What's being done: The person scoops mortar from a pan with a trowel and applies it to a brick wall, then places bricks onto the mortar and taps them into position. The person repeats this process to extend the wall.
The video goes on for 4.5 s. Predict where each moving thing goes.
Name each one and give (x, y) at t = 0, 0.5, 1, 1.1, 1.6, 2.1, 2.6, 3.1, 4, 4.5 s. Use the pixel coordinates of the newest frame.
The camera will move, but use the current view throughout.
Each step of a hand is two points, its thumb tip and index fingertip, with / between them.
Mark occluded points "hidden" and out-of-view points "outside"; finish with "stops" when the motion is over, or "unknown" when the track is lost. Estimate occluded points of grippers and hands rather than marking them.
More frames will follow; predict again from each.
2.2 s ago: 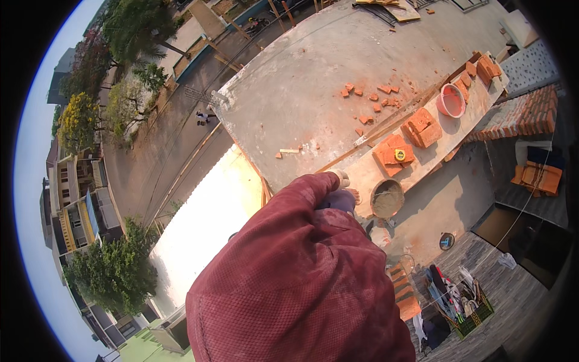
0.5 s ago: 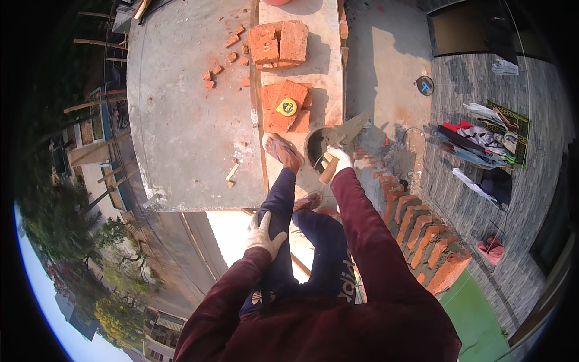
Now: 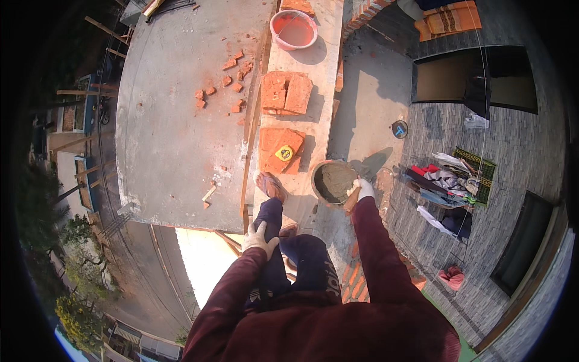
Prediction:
mortar bucket with wire handle: (335, 182) (357, 106) (331, 61) (324, 59) stops
steel trowel with wooden handle: (369, 169) (397, 85) (356, 36) (345, 33) (339, 38) (303, 30) (297, 34) (323, 46) (350, 35) (297, 35)
left hand: (277, 240)/(262, 222) (279, 215)/(265, 202) (290, 216)/(275, 209) (293, 218)/(277, 212) (291, 219)/(277, 213) (293, 221)/(279, 215) (293, 223)/(279, 218) (289, 221)/(275, 215) (291, 220)/(278, 215) (294, 222)/(281, 217)
right hand: (356, 180)/(356, 181) (381, 103)/(382, 105) (349, 56)/(349, 58) (341, 53)/(341, 56) (344, 58)/(351, 59) (308, 41)/(312, 38) (305, 48)/(308, 46) (333, 65)/(333, 66) (348, 61)/(355, 56) (303, 45)/(308, 43)

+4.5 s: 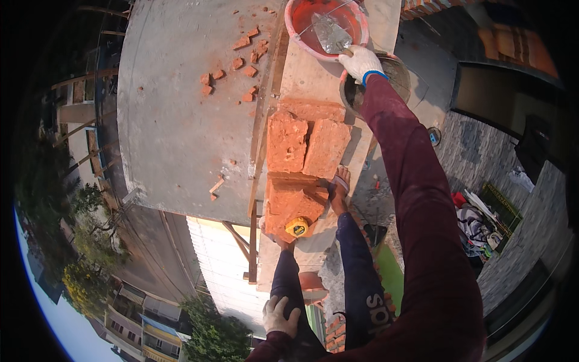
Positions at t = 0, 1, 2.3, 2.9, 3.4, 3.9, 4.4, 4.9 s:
mortar bucket with wire handle: (375, 86) (375, 86) (434, 250) (315, 307) (255, 306) (231, 346) outside (240, 347)
steel trowel with wooden handle: (332, 35) (424, 52) (539, 209) (358, 353) (176, 332) outside outside outside
left hand: (299, 312)/(285, 299) (298, 307)/(286, 294) (274, 333)/(275, 326) (314, 350)/(317, 345) (340, 342)/(340, 335) (322, 345)/(322, 335) (324, 353)/(324, 345) (383, 322)/(387, 317)
right hand: (341, 55)/(348, 50) (419, 100)/(424, 92) (504, 240)/(509, 237) (377, 337)/(388, 337) (230, 336)/(233, 337) outside outside outside

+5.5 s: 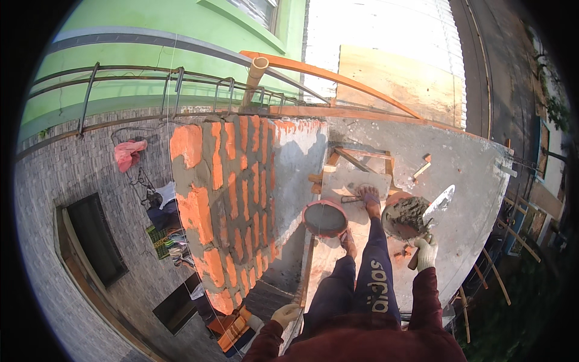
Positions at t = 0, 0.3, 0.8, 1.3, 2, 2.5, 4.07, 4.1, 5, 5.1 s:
mortar bucket with wire handle: (405, 216) (401, 209) (394, 201) (381, 236) (290, 302) (306, 256) (254, 321) (252, 322) (258, 339) (260, 339)
steel trowel with wooden handle: (437, 205) (428, 200) (424, 189) (409, 212) (230, 307) (240, 321) (249, 322) (251, 323) (276, 322) (272, 327)
left hand: (297, 312)/(298, 306) (301, 325)/(301, 318) (327, 284)/(326, 279) (355, 280)/(338, 254) (274, 270)/(278, 261) (297, 292)/(292, 287) (256, 338)/(246, 325) (256, 338)/(245, 326) (266, 352)/(259, 347) (267, 352)/(260, 347)
right hand: (418, 241)/(421, 237) (412, 235)/(414, 231) (412, 230)/(415, 227) (397, 263)/(401, 258) (292, 354)/(286, 345) (291, 331)/(286, 322) (270, 323)/(262, 320) (276, 326)/(267, 323) (301, 326)/(294, 323) (297, 333)/(290, 329)

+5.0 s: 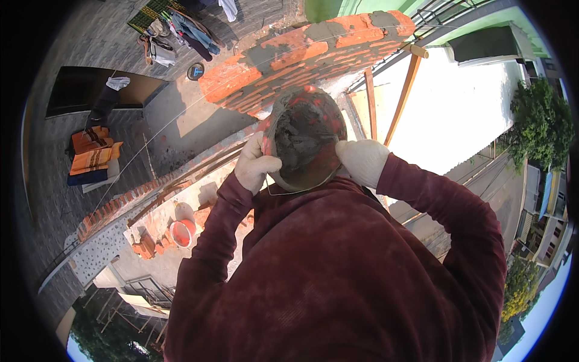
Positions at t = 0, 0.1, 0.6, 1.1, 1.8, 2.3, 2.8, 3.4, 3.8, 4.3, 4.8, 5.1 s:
mortar bucket with wire handle: (305, 138) (303, 139) (307, 141) (327, 131) (343, 127) (345, 120) (336, 104) (300, 136) (297, 147) (294, 140) (287, 147) (299, 137)
steel trowel with wooden handle: (312, 142) (311, 143) (312, 142) (336, 132) (341, 136) (343, 140) (349, 110) (369, 17) (373, 8) (357, 53) (382, 46) (355, 38)
left hand: (277, 162)/(270, 150) (272, 165)/(265, 153) (272, 165)/(276, 147) (290, 150)/(290, 135) (316, 148)/(304, 138) (319, 140)/(307, 133) (305, 126)/(298, 118) (280, 163)/(272, 156) (277, 177)/(268, 171) (276, 171)/(266, 165) (268, 180)/(261, 169) (279, 163)/(271, 157)
right hand: (352, 162)/(351, 154) (357, 162)/(355, 154) (353, 163)/(351, 153) (375, 146)/(379, 138) (387, 157)/(388, 147) (387, 159)/(383, 155) (402, 132)/(396, 127) (418, 39)/(410, 33) (413, 30)/(409, 21) (378, 76)/(383, 75) (402, 72)/(406, 75) (371, 61)/(376, 63)

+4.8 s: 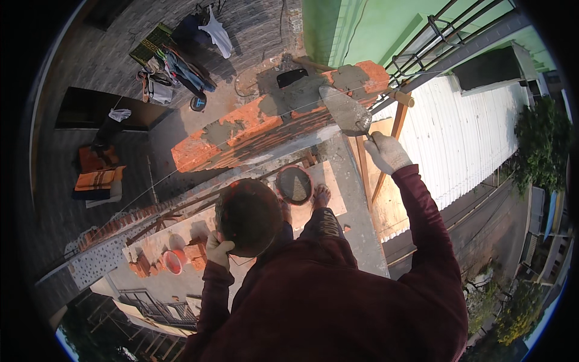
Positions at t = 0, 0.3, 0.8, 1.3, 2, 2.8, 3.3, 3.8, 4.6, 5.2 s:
mortar bucket with wire handle: (248, 217) (259, 208) (253, 210) (257, 200) (278, 197) (259, 183) (242, 187) (235, 191) (249, 211) (261, 191)
steel trowel with wooden handle: (346, 111) (313, 107) (345, 107) (291, 184) (306, 148) (263, 180) (232, 193) (246, 189) (272, 211) (270, 199)
left hand: (229, 245)/(223, 237) (239, 232)/(233, 227) (230, 232)/(224, 226) (226, 213)/(223, 206) (250, 190)/(240, 183) (220, 185)/(215, 167) (201, 189)/(203, 167) (202, 194)/(197, 183) (224, 220)/(213, 211) (228, 213)/(219, 206)
right hand: (366, 143)/(373, 143) (328, 135)/(337, 134) (360, 128)/(364, 137) (342, 216)/(343, 201) (350, 186)/(353, 180) (316, 205)/(303, 186) (269, 210)/(267, 200) (289, 200)/(287, 192) (321, 228)/(321, 222) (319, 236)/(322, 229)

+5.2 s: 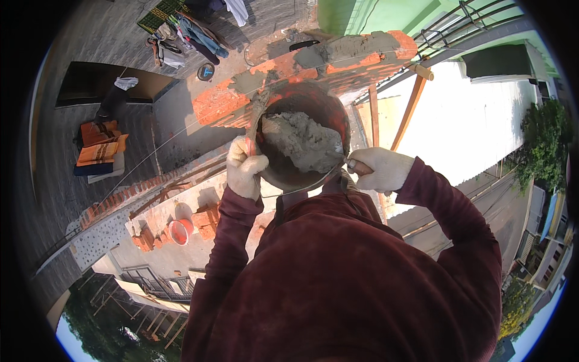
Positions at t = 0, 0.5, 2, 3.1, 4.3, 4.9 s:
mortar bucket with wire handle: (301, 136) (301, 126) (269, 161) (273, 151) (283, 120) (265, 151)
steel trowel with wooden handle: (310, 145) (327, 131) (361, 70) (292, 135) (303, 129) (393, 42)
left hand: (263, 158)/(254, 151) (263, 149)/(257, 138) (238, 184)/(232, 175) (247, 160)/(237, 157) (251, 145)/(240, 143) (232, 176)/(224, 172)
right hand: (361, 183)/(363, 177) (360, 189)/(362, 183) (352, 89)/(337, 92) (338, 155)/(332, 144) (348, 172)/(351, 170) (378, 53)/(372, 54)

